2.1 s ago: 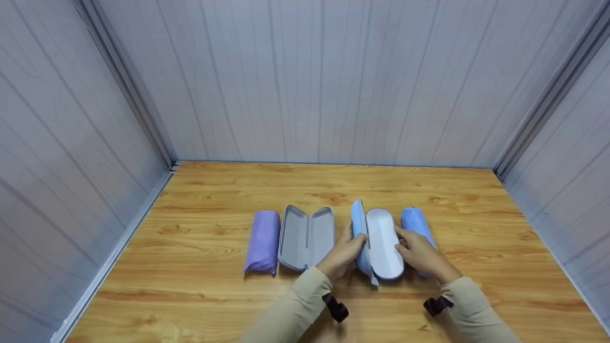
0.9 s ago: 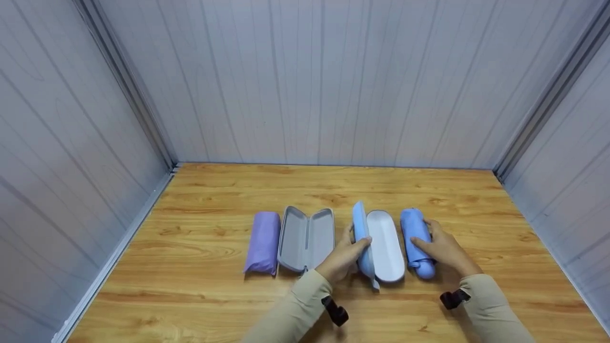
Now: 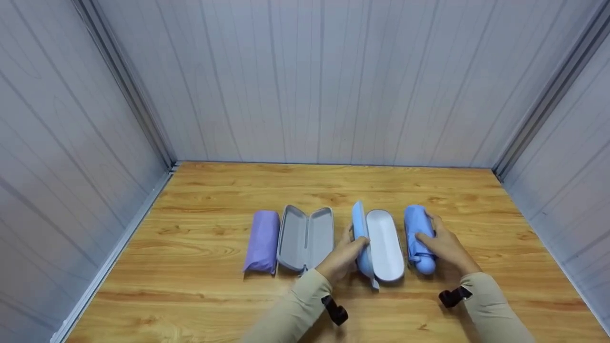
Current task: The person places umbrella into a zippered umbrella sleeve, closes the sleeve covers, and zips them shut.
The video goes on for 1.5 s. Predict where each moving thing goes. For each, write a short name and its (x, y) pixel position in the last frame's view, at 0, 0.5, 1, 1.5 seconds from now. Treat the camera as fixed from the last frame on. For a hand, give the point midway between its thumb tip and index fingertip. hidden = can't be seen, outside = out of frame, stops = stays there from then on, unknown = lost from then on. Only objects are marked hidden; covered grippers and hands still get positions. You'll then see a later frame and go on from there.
blue folded umbrella: (419, 239) (416, 231) (399, 235) (387, 239)
right hand: (418, 219) (415, 209) (395, 214) (383, 219)

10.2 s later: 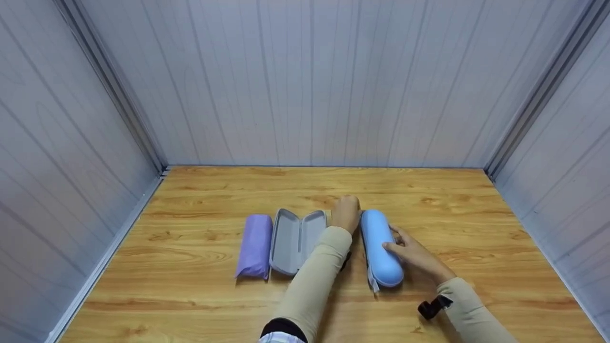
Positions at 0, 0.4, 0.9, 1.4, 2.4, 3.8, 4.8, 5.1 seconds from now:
left hand: (356, 208) (358, 207) (358, 208) (364, 218) (376, 230) stops
right hand: (383, 232) (384, 232) (383, 231) (384, 232) (384, 232) (376, 208) (355, 211) (357, 210)

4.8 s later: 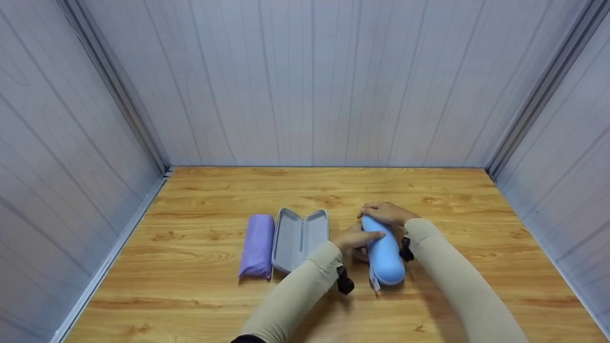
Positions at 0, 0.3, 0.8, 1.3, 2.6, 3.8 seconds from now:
right hand: (357, 211) (358, 210) (363, 204) (364, 206) (373, 204) (379, 212)

